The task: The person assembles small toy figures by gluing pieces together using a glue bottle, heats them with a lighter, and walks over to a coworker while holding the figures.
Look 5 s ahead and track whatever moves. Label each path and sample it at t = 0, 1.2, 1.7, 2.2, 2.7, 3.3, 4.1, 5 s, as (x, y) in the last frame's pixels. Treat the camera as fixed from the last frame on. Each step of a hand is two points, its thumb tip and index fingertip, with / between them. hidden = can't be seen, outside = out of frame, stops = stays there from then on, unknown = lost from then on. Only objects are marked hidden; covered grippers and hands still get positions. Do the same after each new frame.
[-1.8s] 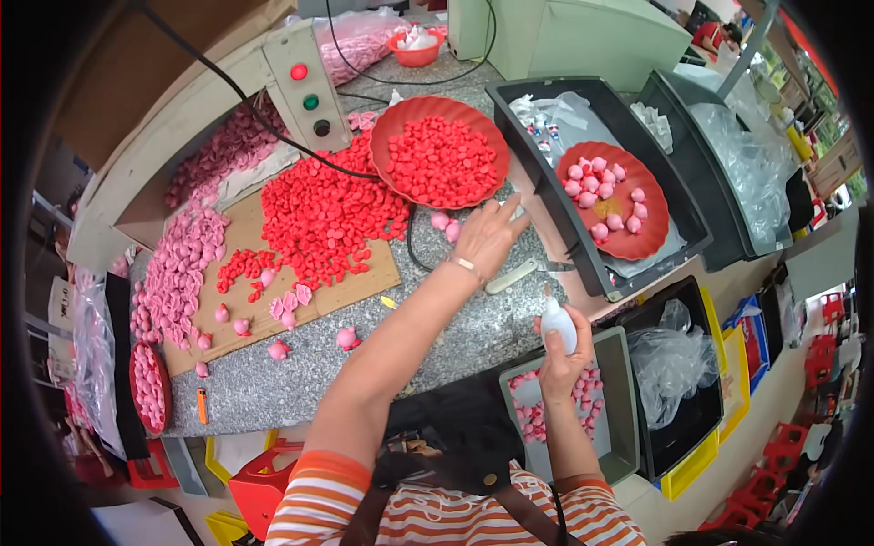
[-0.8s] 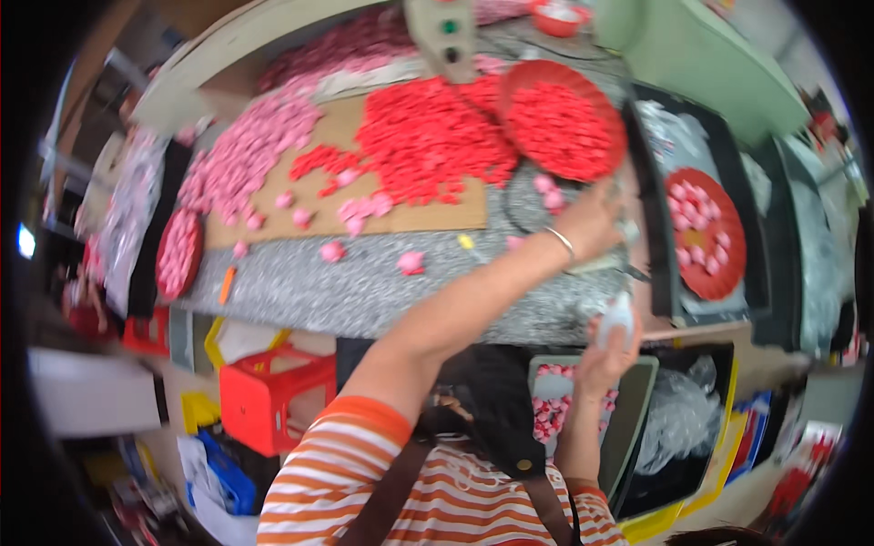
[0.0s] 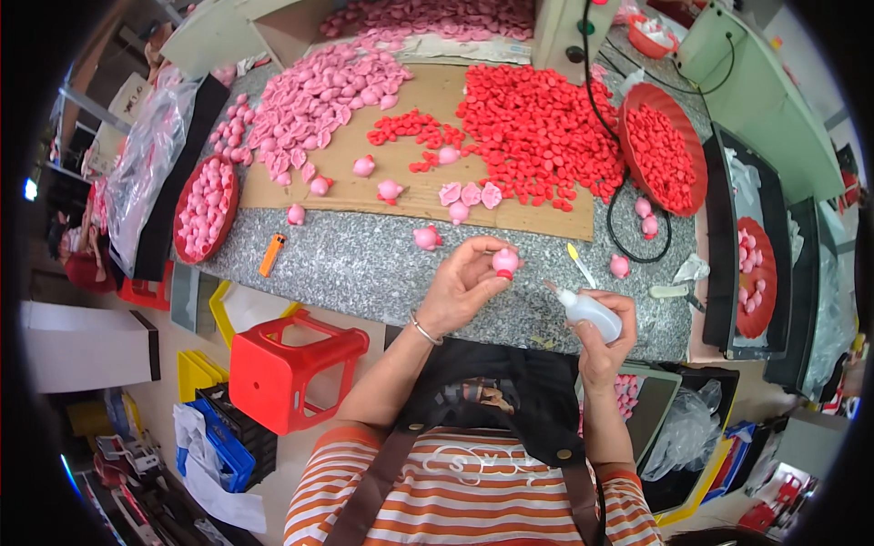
white glue bottle: (591, 315) (558, 317) (561, 321) (560, 323) (614, 298) (698, 264) (642, 286) (573, 309)
pink and red toy figure: (505, 262) (493, 257) (496, 259) (495, 260) (491, 249) (461, 232) (462, 233) (491, 249)
left hand: (506, 282)/(506, 243) (500, 272)/(489, 242) (504, 275)/(493, 243) (503, 276)/(493, 244) (494, 269)/(489, 229) (460, 253)/(460, 217) (461, 255)/(455, 216) (495, 267)/(484, 237)
right hand: (579, 321)/(596, 301) (530, 320)/(564, 300) (533, 323)/(567, 303) (532, 325)/(566, 305) (599, 305)/(620, 288) (686, 262)/(699, 251) (645, 283)/(652, 249) (538, 316)/(573, 292)

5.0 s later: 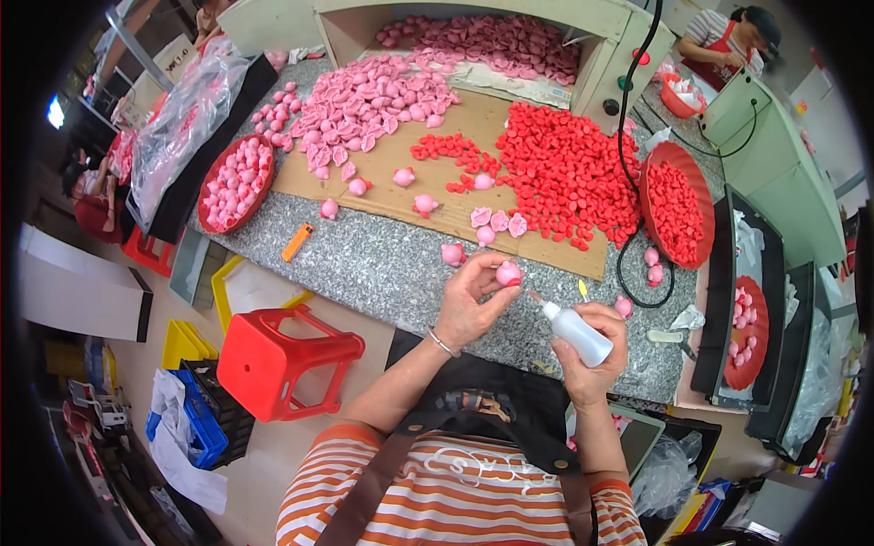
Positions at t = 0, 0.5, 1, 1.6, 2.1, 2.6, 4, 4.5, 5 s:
white glue bottle: (580, 336) (569, 337) (568, 337) (672, 320) (702, 288) (707, 287) (694, 289) stops
pink and red toy figure: (508, 274) (509, 278) (510, 277) (483, 272) (478, 273) (453, 267) (492, 287) (529, 310) (523, 323)
left hand: (512, 291)/(507, 262) (517, 293)/(510, 265) (518, 293)/(510, 264) (486, 290)/(486, 260) (486, 290)/(482, 257) (463, 279)/(459, 248) (497, 306)/(498, 274) (525, 325)/(529, 298) (515, 331)/(512, 321)
right hand: (548, 339)/(582, 320) (541, 339)/(574, 320) (541, 338)/(575, 320) (664, 320)/(680, 306) (693, 287)/(707, 282) (694, 287)/(712, 279) (660, 352)/(678, 346) (566, 338)/(577, 315) (522, 334)/(528, 314)

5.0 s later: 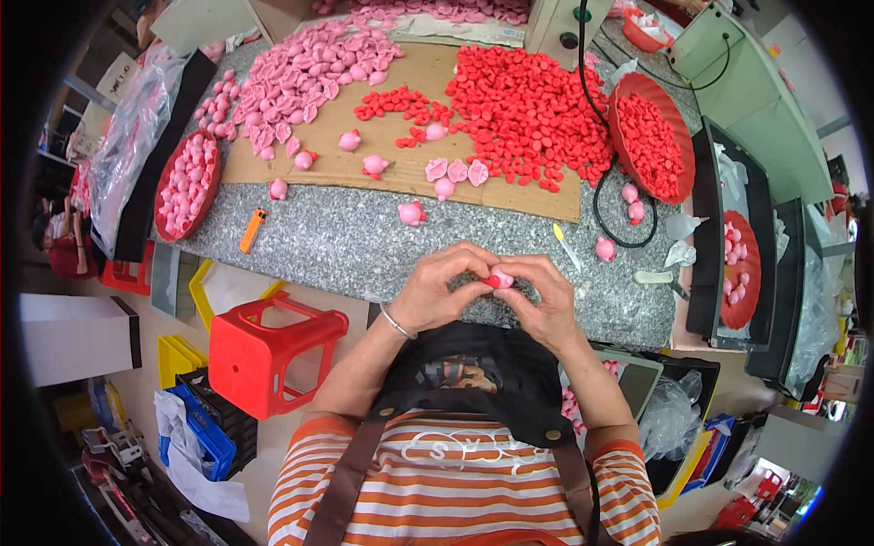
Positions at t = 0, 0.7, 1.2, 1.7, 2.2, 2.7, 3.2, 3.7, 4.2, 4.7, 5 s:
pink and red toy figure: (498, 278) (491, 273) (467, 255) (456, 242) (422, 239) (215, 194) (209, 180) hidden hidden hidden hidden
pink and red toy figure: (411, 213) (411, 213) (411, 213) (411, 213) (411, 213) (411, 213) (411, 213) (411, 213) (411, 213) (437, 226) (453, 237)
left hand: (491, 288)/(486, 277) (480, 281)/(482, 265) (466, 269)/(470, 239) (454, 256)/(457, 229) (421, 251)/(421, 224) (223, 187)/(213, 185) (213, 184)/(213, 173) (208, 173)/(210, 172) (416, 247)/(409, 214) (443, 246)/(438, 213) (456, 261)/(449, 222)
right hand: (499, 291)/(502, 268) (488, 286)/(495, 264) (468, 268)/(478, 245) (470, 268)/(476, 243) (529, 295)/(533, 279) (535, 285)/(538, 271) (529, 288)/(532, 276) (527, 298)/(529, 285) (602, 295)/(618, 289) (538, 292)/(551, 274) (461, 263)/(472, 237)

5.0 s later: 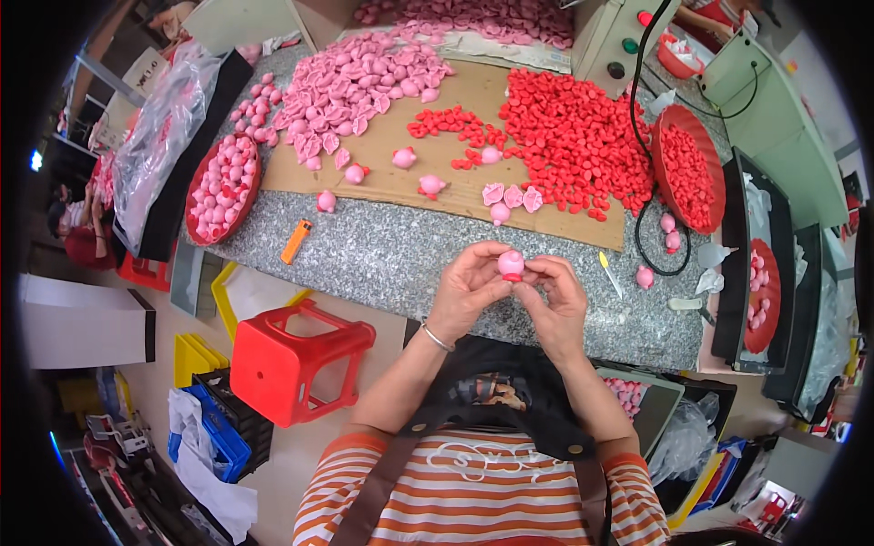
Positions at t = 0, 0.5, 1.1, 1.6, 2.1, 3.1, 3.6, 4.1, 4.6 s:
white glue bottle: (712, 255) (712, 255) (712, 255) (712, 255) (642, 310) (612, 337) (599, 342) (599, 343) (617, 315)
pink and red toy figure: (511, 265) (512, 267) (533, 282) (548, 279) (543, 266) (535, 268) (538, 269) (542, 273) (539, 262)
left hand: (510, 288)/(505, 249) (510, 287)/(511, 250) (531, 303)/(538, 270) (544, 299)/(548, 266) (546, 284)/(545, 255) (541, 283)/(535, 254) (546, 285)/(538, 256) (545, 285)/(540, 260) (528, 269)/(534, 242)
right hand: (515, 289)/(528, 265) (520, 285)/(526, 254) (564, 305)/(571, 287) (702, 256)/(730, 257) (655, 301)/(658, 273) (586, 340)/(617, 324) (580, 347)/(609, 328) (578, 344)/(609, 328) (605, 320)/(621, 296)

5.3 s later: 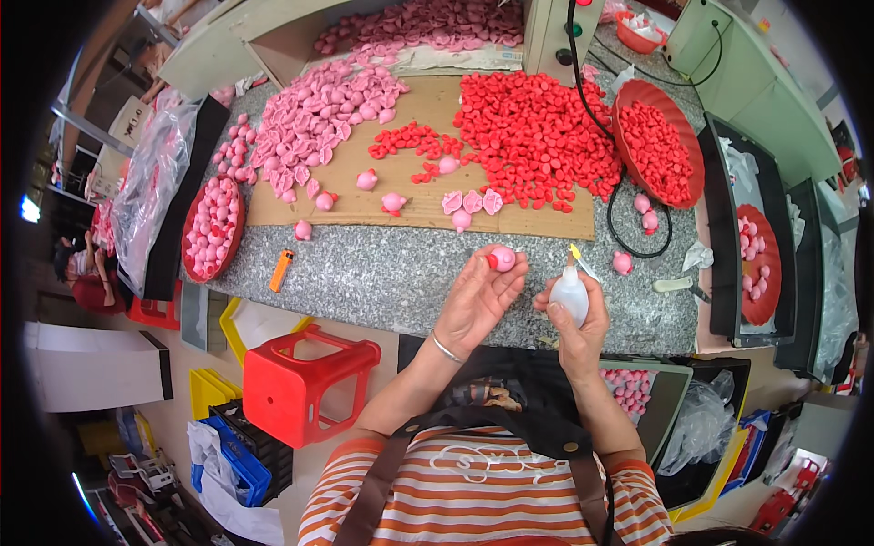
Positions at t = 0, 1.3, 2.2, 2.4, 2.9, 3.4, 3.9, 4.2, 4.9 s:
white glue bottle: (568, 298) (568, 284) (547, 275) (548, 277) (543, 286) (547, 290) (541, 288) (615, 285) (679, 298)
pink and red toy figure: (501, 258) (524, 276) (511, 276) (512, 275) (500, 280) (506, 280) (501, 279) (484, 277) (450, 280)
left hand: (479, 258)/(497, 246) (518, 277)/(517, 264) (507, 288)/(508, 277) (507, 289)/(508, 276) (494, 284)/(496, 260) (499, 291)/(505, 262) (501, 296)/(503, 269) (491, 294)/(486, 264) (466, 292)/(457, 261)
right hand: (552, 304)/(565, 274) (539, 285)/(558, 265) (522, 282)/(534, 262) (521, 282)/(536, 263) (512, 289)/(531, 270) (516, 293)/(535, 273) (511, 290)/(528, 273) (591, 284)/(610, 269) (662, 292)/(674, 286)

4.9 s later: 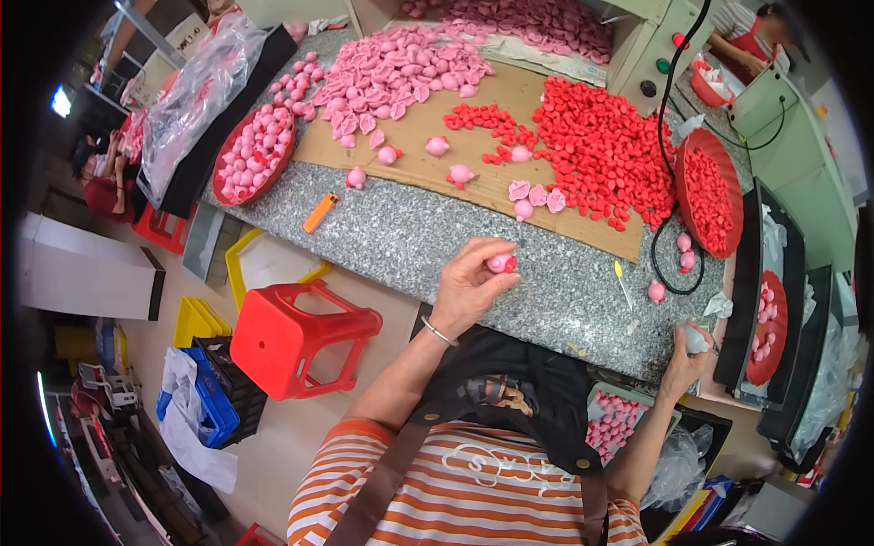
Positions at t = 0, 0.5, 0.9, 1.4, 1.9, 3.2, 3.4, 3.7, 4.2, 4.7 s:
pink and red toy figure: (501, 263) (492, 263) (517, 274) (495, 282) (494, 278) (433, 299) (375, 276) (319, 268) (233, 311) (225, 338)
pink and red toy figure: (356, 177) (356, 177) (356, 177) (356, 177) (356, 177) (356, 177) (356, 177) (356, 177) (364, 186) (395, 180)
left hand: (513, 280)/(513, 247) (497, 281)/(495, 248) (517, 294)/(518, 261) (496, 293)/(497, 268) (497, 290)/(496, 269) (438, 311)/(429, 283) (385, 285)/(372, 258) (326, 279)/(318, 255) (241, 319)/(233, 300) (229, 342)/(224, 329)
right hand: (680, 330)/(692, 327) (675, 338)/(691, 336) (586, 354)/(608, 335) (495, 304)/(500, 264) unknown

